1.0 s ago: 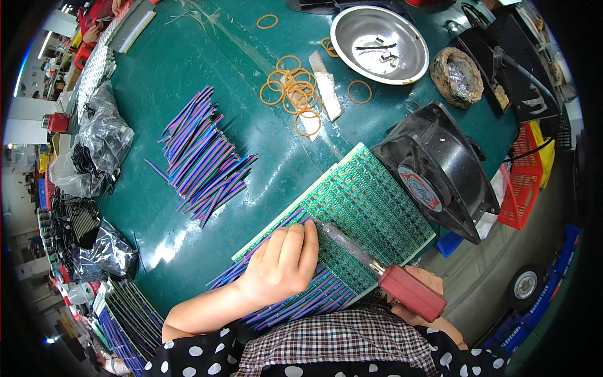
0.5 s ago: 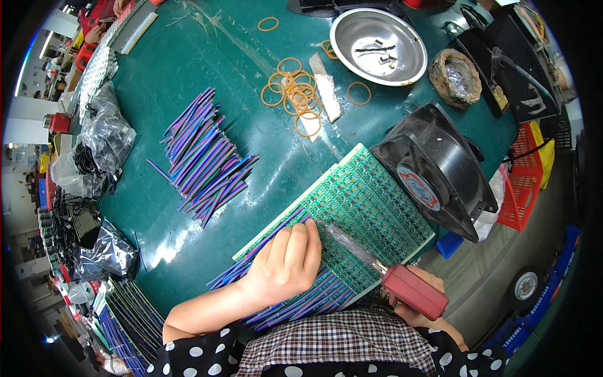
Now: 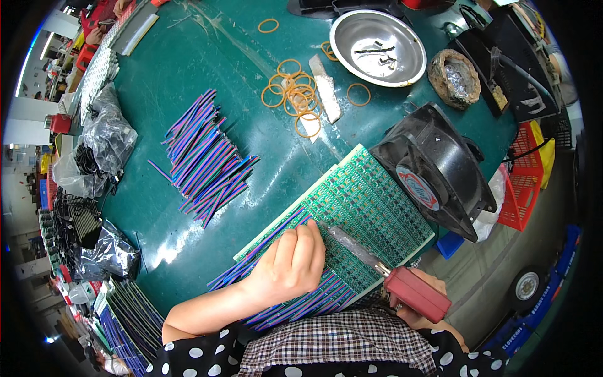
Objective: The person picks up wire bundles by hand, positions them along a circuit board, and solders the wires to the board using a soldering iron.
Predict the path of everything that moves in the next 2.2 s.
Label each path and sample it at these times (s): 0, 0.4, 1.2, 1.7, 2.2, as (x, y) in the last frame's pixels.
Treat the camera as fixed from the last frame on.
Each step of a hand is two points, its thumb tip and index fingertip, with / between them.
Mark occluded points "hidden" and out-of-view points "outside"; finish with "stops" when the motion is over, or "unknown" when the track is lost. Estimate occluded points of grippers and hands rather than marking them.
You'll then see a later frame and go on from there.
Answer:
red-handled soldering iron: (400, 284) (408, 279) (415, 273) (415, 273) (410, 279)
blue and purple ribbon wire: hidden hidden hidden (246, 186) (305, 228)
left hand: (301, 240)/(310, 222) (297, 242)/(306, 223) (243, 183)/(240, 173) (248, 190)/(247, 180) (307, 244)/(314, 229)
right hand: (392, 313)/(395, 282) (389, 315)/(399, 271) (405, 308)/(410, 258) (397, 309)/(409, 261) (393, 309)/(406, 266)

